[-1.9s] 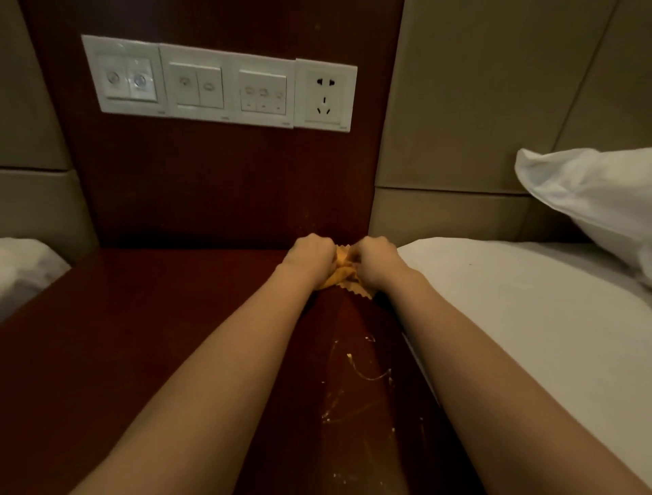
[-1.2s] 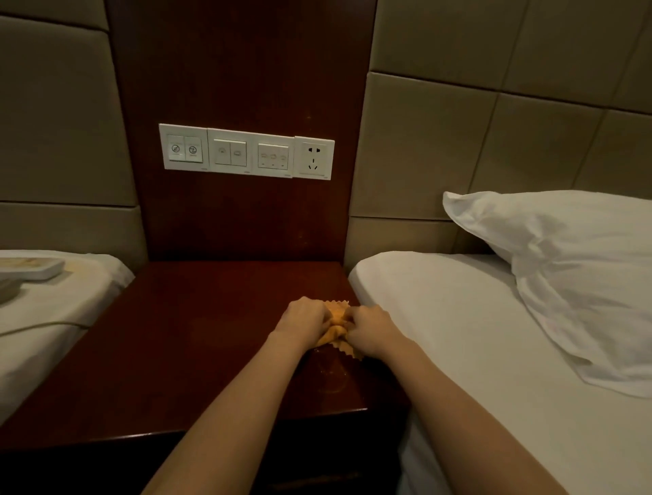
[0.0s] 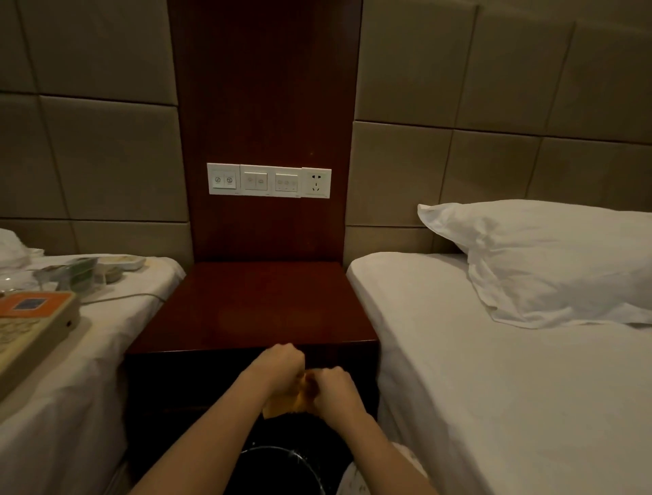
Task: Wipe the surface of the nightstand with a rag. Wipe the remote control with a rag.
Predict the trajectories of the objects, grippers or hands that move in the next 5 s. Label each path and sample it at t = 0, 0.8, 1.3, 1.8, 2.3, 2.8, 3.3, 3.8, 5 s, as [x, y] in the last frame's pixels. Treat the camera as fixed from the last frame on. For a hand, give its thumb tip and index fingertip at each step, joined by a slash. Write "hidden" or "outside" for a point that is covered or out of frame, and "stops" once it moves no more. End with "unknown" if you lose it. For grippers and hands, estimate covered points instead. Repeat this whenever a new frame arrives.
orange rag: [295, 397] [318, 346] [347, 316] [327, 362] outside outside [253, 470] [251, 408] [221, 272]
white remote with display: [120, 262] [120, 262] [120, 262] [120, 262] [120, 262] [120, 262] [120, 262] [120, 262] [100, 260]
left hand: [295, 374]/[290, 382] [327, 332]/[322, 332] [340, 314]/[338, 312] [317, 352]/[321, 354] [243, 482]/[239, 485] [242, 494]/outside [250, 456]/[256, 461] [236, 409]/[240, 412] [134, 265]/[140, 257]
right hand: [320, 390]/[308, 386] [347, 341]/[334, 335] [355, 316]/[353, 312] [335, 364]/[335, 361] [264, 489]/[264, 488] [263, 487]/[254, 474] [261, 427]/[254, 434] [250, 394]/[238, 407] [220, 254]/[224, 257]

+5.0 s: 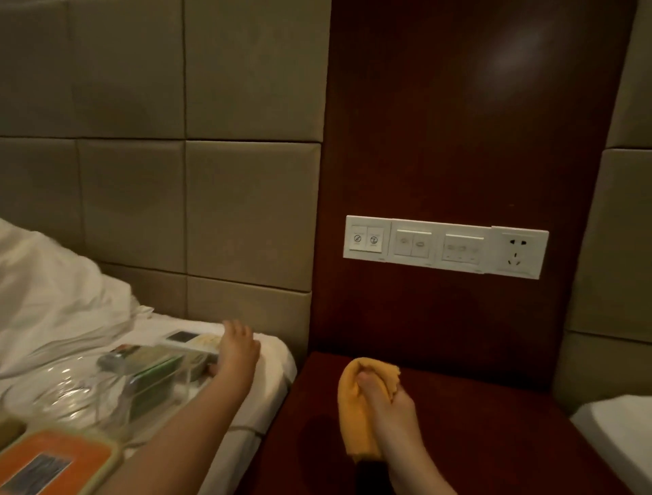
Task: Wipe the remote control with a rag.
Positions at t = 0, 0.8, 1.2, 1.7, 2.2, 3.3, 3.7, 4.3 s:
orange rag: [361, 403] [395, 414] [434, 460] outside outside outside outside outside
white remote with display: [200, 342] hidden hidden hidden hidden hidden hidden outside
left hand: [238, 352]/[247, 338] [281, 341]/[302, 312] [345, 433]/[365, 385] unknown
right hand: [361, 369]/[366, 373] [399, 381]/[404, 381] [445, 435]/[447, 442] outside outside outside outside outside

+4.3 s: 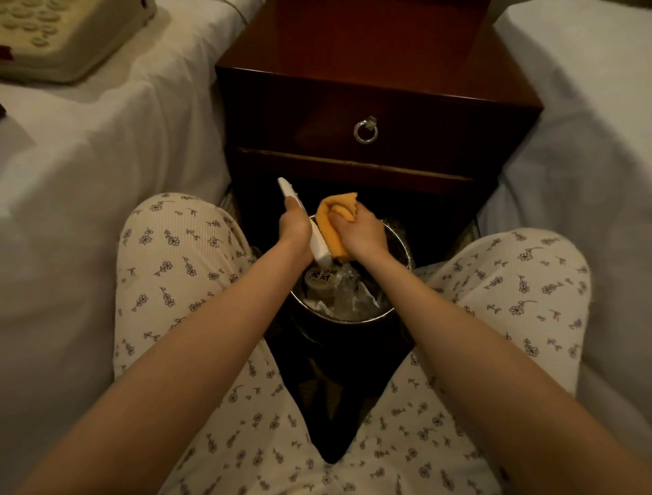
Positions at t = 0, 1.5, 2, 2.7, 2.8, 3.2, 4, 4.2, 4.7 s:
orange rag: [334, 223] [350, 205] [373, 194] [382, 183] [376, 190] [373, 194] [330, 207] [342, 229] [321, 216]
white remote with display: [308, 225] [327, 236] [341, 259] [340, 241] [341, 243] [340, 236] [320, 239] [317, 242] [290, 205]
left hand: [294, 197]/[308, 211] [321, 215]/[335, 225] [371, 232]/[370, 245] [366, 239]/[363, 221] [367, 234]/[365, 233] [347, 211]/[358, 222] [310, 205]/[331, 211] [297, 222]/[321, 227] [276, 201]/[294, 208]
right hand: [330, 207]/[334, 205] [346, 189]/[348, 190] [378, 180]/[381, 182] [379, 181]/[374, 187] [371, 187]/[368, 193] [374, 181]/[377, 187] [328, 194]/[328, 193] [341, 219]/[342, 224] [314, 207]/[316, 202]

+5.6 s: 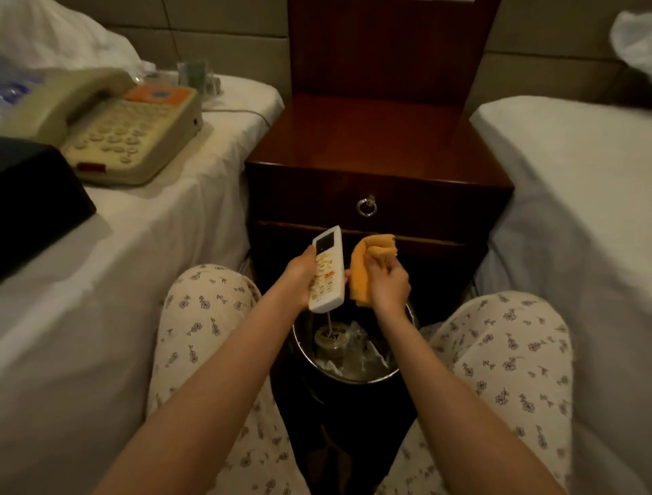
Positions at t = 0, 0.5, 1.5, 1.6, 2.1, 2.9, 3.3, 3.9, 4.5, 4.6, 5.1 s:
orange rag: [367, 265] [351, 160] [271, 56] [265, 60] [244, 75] [228, 75] [241, 53] [343, 60] [394, 146] [388, 164] [381, 207]
white remote with display: [327, 269] [306, 138] [226, 25] [224, 33] [208, 62] [220, 76] stops
grey TV remote: hidden hidden hidden hidden [184, 84] [183, 85] [195, 51] [296, 47] [349, 128] [348, 148] [346, 253]
left hand: [316, 246]/[333, 262] [285, 125]/[296, 128] outside/[186, 8] outside/[188, 18] [185, 30]/[175, 44] [177, 63]/[175, 74] [172, 10]/[169, 26] [274, 32]/outside [342, 90]/[340, 98] [342, 107]/[339, 120] [339, 211]/[359, 225]
right hand: [371, 251]/[373, 250] [365, 134]/[332, 145] [266, 29]/[268, 45] [260, 32]/[262, 48] [239, 61]/[252, 66] [232, 62]/[234, 75] [246, 42]/[242, 56] [333, 55]/[328, 58] [381, 136]/[377, 144] [380, 153]/[373, 162] [378, 187]/[384, 187]

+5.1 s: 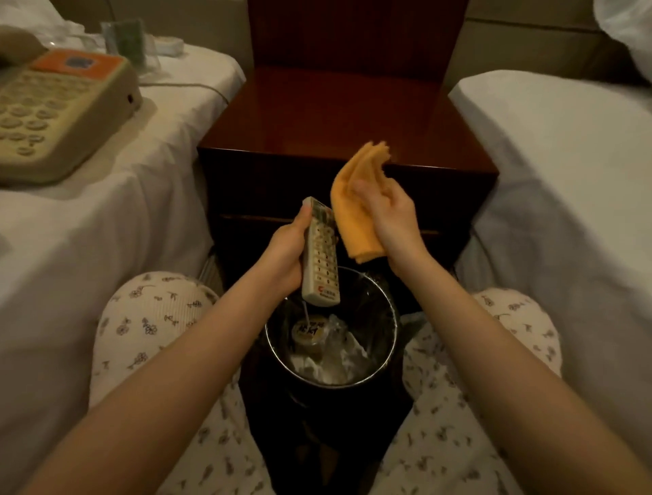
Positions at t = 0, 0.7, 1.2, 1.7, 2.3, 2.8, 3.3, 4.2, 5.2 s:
orange rag: [358, 202] [354, 229] [344, 249] [318, 252] [324, 247] [356, 232] [368, 232] [314, 260] [320, 249]
grey TV remote: [321, 253] [321, 272] [311, 269] [299, 265] [315, 282] [327, 289] [324, 284] [286, 266] [306, 292]
left hand: [311, 206]/[334, 222] [311, 228]/[334, 240] [290, 229]/[310, 242] [278, 226]/[289, 237] [303, 233]/[308, 246] [348, 235]/[360, 264] [350, 245]/[358, 263] [260, 256]/[282, 263] [312, 246]/[321, 255]
right hand: [354, 179]/[360, 178] [352, 212]/[354, 214] [339, 233]/[342, 236] [311, 242]/[313, 241] [313, 241]/[321, 243] [353, 223]/[354, 226] [359, 222]/[362, 227] [309, 250]/[313, 255] [319, 242]/[319, 238]

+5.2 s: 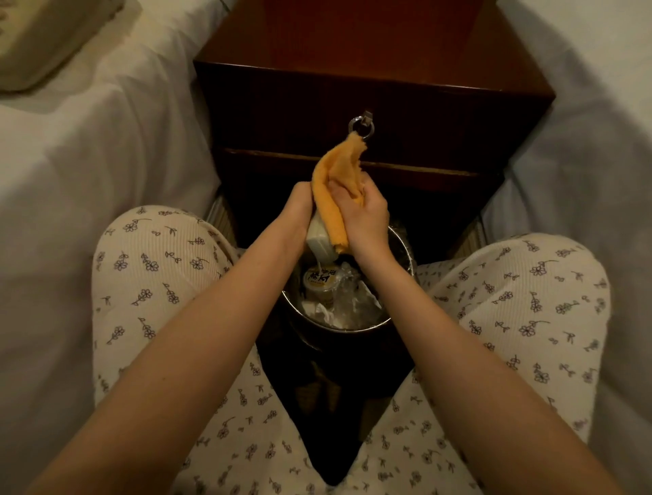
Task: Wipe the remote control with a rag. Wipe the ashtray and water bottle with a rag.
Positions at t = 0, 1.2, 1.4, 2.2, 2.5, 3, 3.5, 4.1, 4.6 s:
orange rag: [335, 187] [369, 217] [352, 222] [330, 192] [339, 117] outside outside outside outside
grey TV remote: [319, 235] [326, 231] [320, 227] [294, 180] [293, 97] outside outside outside outside
left hand: [327, 185]/[337, 194] [334, 192]/[349, 219] [314, 192]/[329, 210] [275, 134]/[303, 154] [281, 40]/[262, 82] outside outside outside outside
right hand: [334, 179]/[334, 174] [369, 204]/[360, 211] [349, 213]/[345, 214] [313, 174]/[321, 181] [306, 111]/[326, 103] outside outside outside outside

